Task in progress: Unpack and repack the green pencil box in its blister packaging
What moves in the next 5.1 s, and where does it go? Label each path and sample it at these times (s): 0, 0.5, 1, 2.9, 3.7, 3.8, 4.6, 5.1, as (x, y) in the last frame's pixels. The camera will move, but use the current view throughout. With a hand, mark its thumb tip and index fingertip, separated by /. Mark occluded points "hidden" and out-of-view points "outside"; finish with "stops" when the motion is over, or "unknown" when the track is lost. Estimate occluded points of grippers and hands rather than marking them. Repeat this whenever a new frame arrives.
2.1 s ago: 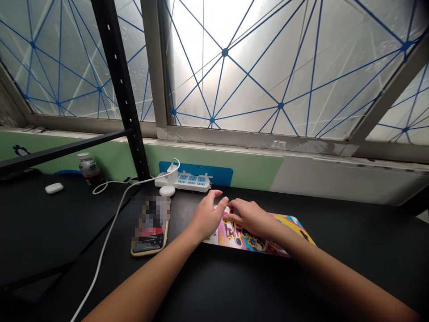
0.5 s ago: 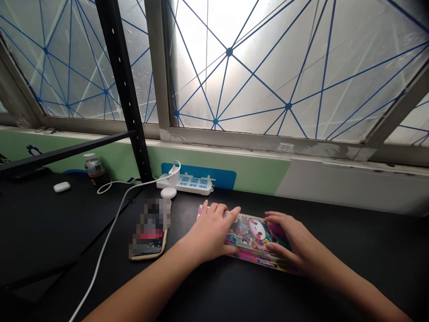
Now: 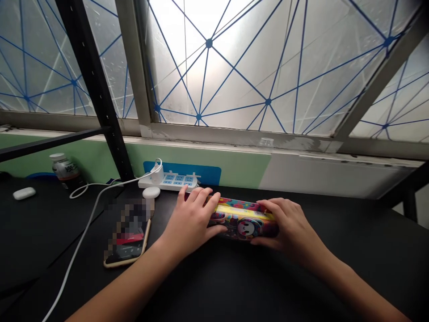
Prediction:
green cartoon pencil box: (235, 213) (232, 238) hidden (221, 216) (222, 216) (222, 216) (230, 257) (232, 275)
colorful printed backing card: (238, 226) (238, 227) (227, 231) hidden (220, 239) stops
clear plastic blister tray: (236, 211) (241, 244) hidden (215, 221) (211, 219) stops
left hand: (225, 227)/(221, 198) (225, 243)/(215, 229) (231, 257)/(222, 206) (211, 214)/(210, 206) (211, 213)/(211, 203) (212, 214)/(212, 202) (192, 264)/(209, 253) (186, 299)/(187, 240)
right hand: (253, 233)/(256, 205) (256, 242)/(242, 229) (238, 275)/(227, 227) unknown

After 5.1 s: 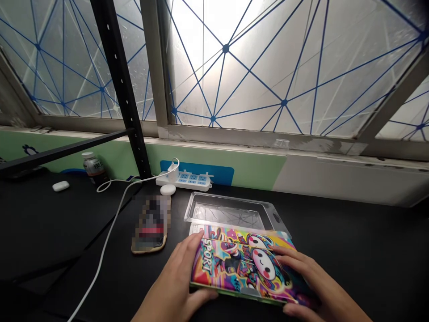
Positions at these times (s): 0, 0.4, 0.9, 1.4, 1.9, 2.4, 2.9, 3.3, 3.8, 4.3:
green cartoon pencil box: (248, 271) (252, 270) (255, 263) (246, 258) (245, 259) (240, 257) (249, 262) (246, 260) (245, 210) (239, 215)
left hand: (204, 288)/(205, 234) (206, 292)/(192, 224) (209, 275)/(207, 245) (208, 269)/(203, 234) (204, 281)/(196, 224) (194, 255)/(202, 237) (203, 269)/(197, 230) (203, 269)/(193, 226) (221, 215)/(205, 183) (222, 221)/(217, 201)
right hand: (287, 301)/(277, 262) (295, 241)/(286, 240) (298, 267)/(288, 244) (275, 252)/(267, 239) (237, 246)/(237, 241) (265, 298)/(260, 283) (306, 303)/(292, 261) (301, 290)/(295, 250) (283, 231)/(276, 210) (272, 229)/(261, 214)

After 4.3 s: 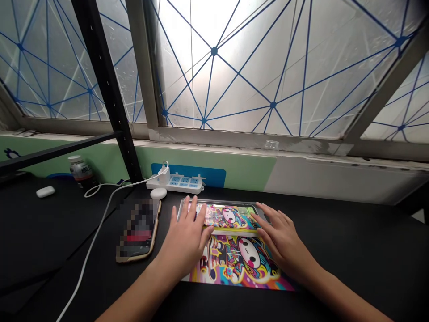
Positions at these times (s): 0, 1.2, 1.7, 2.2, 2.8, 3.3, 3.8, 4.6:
green cartoon pencil box: (226, 219) (220, 224) (220, 224) (220, 224) (229, 230) (235, 237) (239, 228) (245, 217)
colorful printed backing card: (235, 260) (268, 272) (291, 246) (307, 247) (298, 252) (299, 251) (251, 238) (249, 232)
clear plastic blister tray: (228, 215) (217, 215) (218, 226) (220, 228) (227, 231) (237, 238) (241, 227) (246, 213)
left hand: (211, 224)/(207, 204) (217, 214)/(212, 208) (221, 226)/(220, 210) (221, 227)/(223, 211) (229, 231)/(228, 215) (209, 199)/(213, 197) (214, 202)/(215, 200) (220, 217)/(219, 212)
right hand: (261, 232)/(251, 216) (264, 235)/(275, 238) (258, 223)/(261, 221) (275, 226)/(278, 228) (260, 224)/(265, 228) (268, 228)/(269, 227) (215, 216)/(220, 220) (264, 229)/(270, 219)

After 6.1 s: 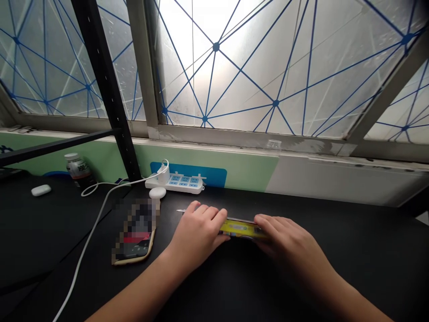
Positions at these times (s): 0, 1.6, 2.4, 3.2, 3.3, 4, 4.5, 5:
green cartoon pencil box: (235, 228) (226, 221) (226, 221) (226, 221) (226, 221) (224, 217) (232, 246) (236, 273)
colorful printed backing card: (233, 221) (297, 235) hidden (225, 280) (223, 277) (230, 272) stops
clear plastic blister tray: (235, 230) (226, 223) (232, 223) (232, 222) (233, 222) (225, 216) stops
left hand: (227, 237)/(226, 216) (225, 235)/(218, 207) (215, 219)/(213, 204) (212, 214)/(213, 203) (212, 215)/(213, 203) (215, 213)/(209, 194) (196, 248)/(210, 237) (194, 280)/(194, 236)
right hand: (258, 234)/(254, 224) (295, 248)/(274, 231) unknown

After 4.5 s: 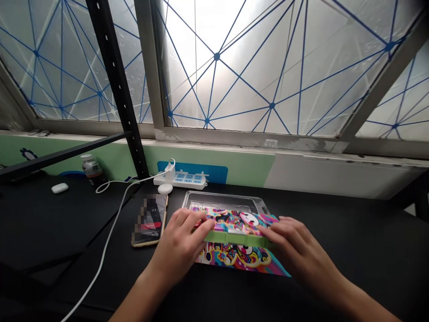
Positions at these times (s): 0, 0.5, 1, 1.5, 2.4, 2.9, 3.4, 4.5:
green cartoon pencil box: (233, 227) (237, 250) (241, 252) (242, 248) (235, 253) (237, 255) (237, 253) (243, 251)
left hand: (204, 230)/(215, 221) (202, 257)/(201, 223) (200, 258)/(194, 213) (198, 260)/(193, 214) (200, 240)/(197, 246) (207, 278)/(192, 216) (207, 260)/(200, 220) (198, 254)/(194, 219)
right hand: (275, 241)/(260, 229) (267, 284)/(262, 251) (273, 230)/(269, 235) (278, 237)/(267, 227) (254, 240)/(251, 236) (233, 241)/(236, 238) (242, 246)/(245, 237) (283, 275)/(278, 234)

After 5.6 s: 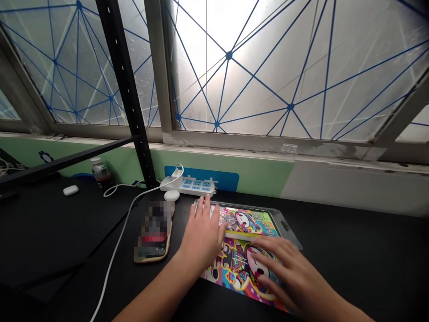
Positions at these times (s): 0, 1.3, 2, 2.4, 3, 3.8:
green cartoon pencil box: (238, 223) (232, 228) (232, 228) (232, 228) (256, 242) hidden
colorful printed backing card: (245, 267) (321, 261) (342, 258) (352, 258) (331, 263) (255, 243)
clear plastic blister tray: (245, 224) (232, 227) (232, 230) (232, 231) (260, 245) hidden
left hand: (227, 222)/(220, 206) (240, 233)/(233, 216) (240, 235)/(233, 217) (240, 235)/(233, 217) (232, 207)/(232, 206) (231, 217)/(228, 204)
right hand: (263, 273)/(249, 253) (298, 231)/(314, 247) (291, 226)/(294, 231) (296, 224)/(301, 228) (291, 232)/(292, 232) (234, 219)/(234, 211)

